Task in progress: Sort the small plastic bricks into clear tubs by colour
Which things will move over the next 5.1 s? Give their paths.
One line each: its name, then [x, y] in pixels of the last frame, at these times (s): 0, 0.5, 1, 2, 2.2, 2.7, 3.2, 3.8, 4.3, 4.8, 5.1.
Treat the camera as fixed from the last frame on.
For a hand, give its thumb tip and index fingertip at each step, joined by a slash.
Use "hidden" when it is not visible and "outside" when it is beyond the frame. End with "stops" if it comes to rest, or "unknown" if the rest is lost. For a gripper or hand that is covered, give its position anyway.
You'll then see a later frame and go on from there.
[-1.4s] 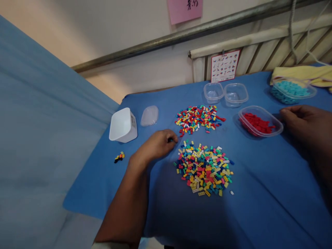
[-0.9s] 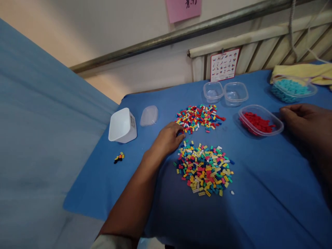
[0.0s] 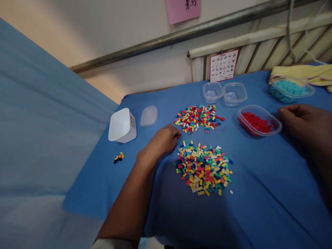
left hand: [174, 138]/[180, 140] [174, 139]/[180, 139] [193, 129]/[196, 130] [183, 125]/[186, 125] [188, 127]/[195, 122] [201, 123]/[203, 118] [191, 126]/[194, 128] [205, 127]/[211, 125] [211, 135]/[218, 130] [215, 142]/[222, 139] [216, 124]/[217, 125]

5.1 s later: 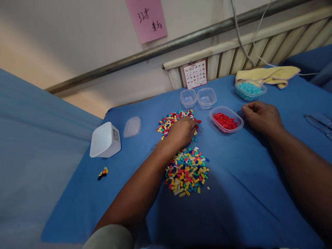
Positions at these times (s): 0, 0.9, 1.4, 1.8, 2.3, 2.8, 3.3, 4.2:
left hand: [194, 129]/[196, 129] [198, 129]/[201, 132] [202, 130]/[202, 133] [218, 113]/[221, 111] [191, 140]/[193, 139] [185, 142]/[190, 140] [203, 113]/[208, 109] [166, 140]/[170, 137]

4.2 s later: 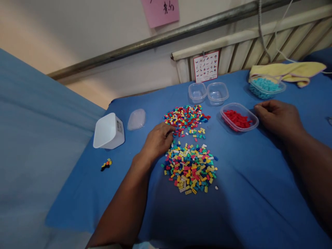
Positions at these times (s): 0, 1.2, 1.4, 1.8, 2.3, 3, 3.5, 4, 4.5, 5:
left hand: [171, 134]/[176, 132] [179, 136]/[181, 133] [177, 137]/[180, 135] [177, 137]/[178, 138] [176, 139]/[179, 138] [207, 124]/[210, 120] [201, 111]/[203, 112] [164, 132]/[170, 126] [165, 132]/[170, 128] [171, 135]/[173, 132]

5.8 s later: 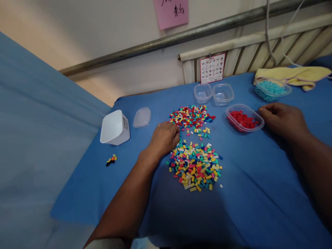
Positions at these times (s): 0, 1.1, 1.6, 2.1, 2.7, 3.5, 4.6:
left hand: [177, 134]/[177, 134] [172, 123]/[174, 123] [179, 129]/[185, 125] [179, 129]/[186, 124] [183, 129]/[189, 121] [179, 126]/[185, 122] [170, 119]/[172, 115]
right hand: [260, 111]/[259, 113] [274, 102]/[268, 103] [213, 136]/[202, 126] [212, 132]/[202, 126] [203, 133]/[192, 126] [204, 133]/[194, 129] [211, 127]/[207, 114]

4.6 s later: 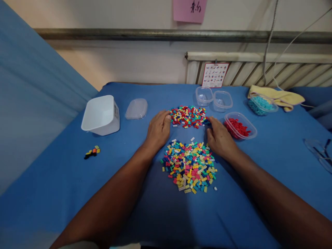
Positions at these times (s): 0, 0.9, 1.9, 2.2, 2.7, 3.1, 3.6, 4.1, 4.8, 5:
left hand: [170, 116]/[171, 112] [172, 118]/[178, 115] [184, 133]/[188, 129] [182, 128]/[183, 131] [189, 142]/[189, 145] [186, 135]/[188, 139] [178, 125]/[182, 131] [185, 132]/[186, 138] [184, 127]/[187, 136] [184, 128]/[189, 132]
right hand: [208, 130]/[206, 117] [174, 132]/[174, 117] [186, 139]/[185, 124] [211, 140]/[206, 138] [207, 137]/[198, 130] [209, 141]/[197, 131] [211, 140]/[200, 131] [208, 140]/[196, 130] [203, 142]/[189, 136] [205, 141]/[191, 134]

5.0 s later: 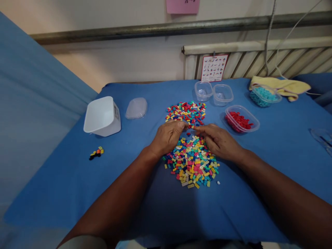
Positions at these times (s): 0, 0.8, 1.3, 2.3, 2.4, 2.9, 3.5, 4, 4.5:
clear tub of red bricks: [242, 120] [242, 120] [242, 120] [242, 120] [242, 120] [238, 118] [230, 119] stops
small red brick: [188, 134] [194, 134] [197, 134] [251, 102] [255, 105] hidden hidden hidden hidden
left hand: [184, 124]/[189, 128] [188, 134]/[192, 133] [200, 135]/[196, 129] [171, 116]/[171, 114] [172, 118]/[172, 117] [180, 130]/[182, 125] [174, 129]/[180, 125] [174, 132]/[179, 129] [178, 132]/[182, 133]
right hand: [206, 136]/[192, 130] [202, 137]/[195, 137] [201, 138]/[195, 134] [252, 105]/[250, 103] [258, 104]/[254, 105] [248, 111]/[248, 107] [268, 104]/[255, 111] [253, 109]/[248, 114] [248, 110]/[244, 114]

